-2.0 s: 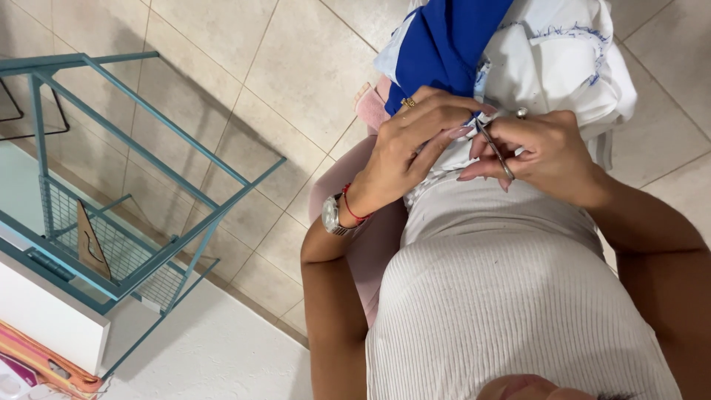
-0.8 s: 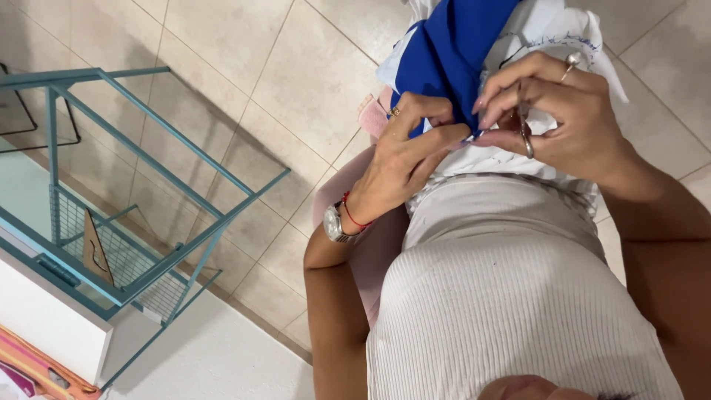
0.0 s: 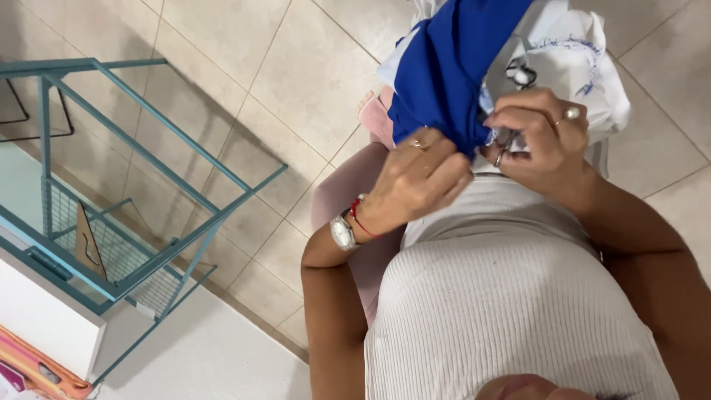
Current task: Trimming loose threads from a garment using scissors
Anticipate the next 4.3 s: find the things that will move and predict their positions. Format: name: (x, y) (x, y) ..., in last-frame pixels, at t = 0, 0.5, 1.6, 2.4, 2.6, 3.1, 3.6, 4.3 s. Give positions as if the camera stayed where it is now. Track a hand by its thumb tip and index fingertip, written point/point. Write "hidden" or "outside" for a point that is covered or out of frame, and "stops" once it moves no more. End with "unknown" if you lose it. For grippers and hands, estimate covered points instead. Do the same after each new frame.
blue and white garment: (494, 72) (510, 79) (503, 75) (490, 84) (487, 84) (489, 96) (490, 91) (469, 81)
small metal scissors: (503, 144) (513, 179) (555, 137) (545, 117) (551, 134) (540, 197) (549, 140) (520, 130)
left hand: (466, 154)/(448, 176) (545, 25)/outside (478, 143)/(487, 107) (468, 158)/(477, 146) (463, 159)/(469, 145) (438, 160)/(449, 169) (469, 162)/(471, 154) (454, 160)/(455, 146)
right hand: (497, 107)/(499, 118) (489, 165)/(487, 157) (501, 128)/(513, 118) (483, 131)/(497, 110) (486, 143)/(505, 118) (508, 166)/(517, 165) (499, 141)/(511, 122) (474, 172)/(482, 122)

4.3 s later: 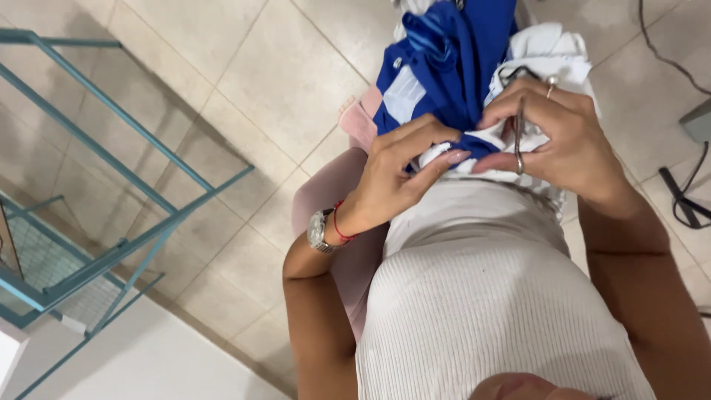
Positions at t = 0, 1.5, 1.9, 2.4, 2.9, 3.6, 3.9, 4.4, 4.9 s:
blue and white garment: (478, 80) (517, 84) (516, 82) (523, 84) (523, 85) stops
small metal scissors: (519, 133) (507, 183) (508, 185) (510, 185) (509, 185) (501, 186) stops
left hand: (461, 156)/(461, 142) (476, 154)/(480, 146) (475, 152)/(481, 144) (476, 153)/(481, 145) (476, 158)/(482, 148) (477, 162)/(485, 154) stops
right hand: (471, 172)/(483, 123) (494, 242)/(476, 194) (498, 249)/(466, 189) (501, 240)/(466, 190) (498, 235)/(465, 189) (479, 227)/(480, 207) (475, 232)/(487, 215) (483, 238)/(490, 217) (473, 224)/(490, 215)

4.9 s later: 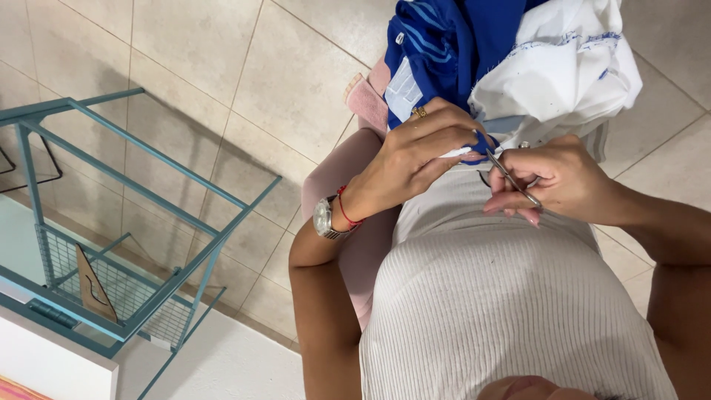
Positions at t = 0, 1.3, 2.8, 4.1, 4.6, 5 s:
small metal scissors: (507, 174) (544, 166) (525, 196) (522, 182) (519, 179) (513, 174)
right hand: (486, 215)/(503, 203) (527, 191)/(531, 134) (515, 258)/(490, 189) (507, 235)/(487, 191) (501, 232)/(486, 190) (484, 209)/(497, 168)

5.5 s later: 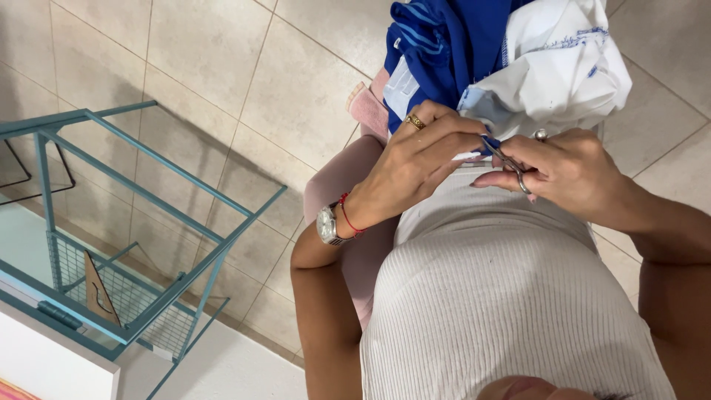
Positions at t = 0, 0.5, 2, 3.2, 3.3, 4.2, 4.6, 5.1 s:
small metal scissors: (509, 163) (532, 119) (520, 123) (525, 158) (525, 159) (521, 157) (525, 160) (516, 160)
right hand: (481, 187)/(510, 158) (499, 147)/(489, 121) (469, 131)/(483, 102) (510, 184)/(509, 136) (511, 182)/(510, 137) (511, 178)/(511, 139) (511, 194)/(526, 145) (503, 178)/(530, 145)

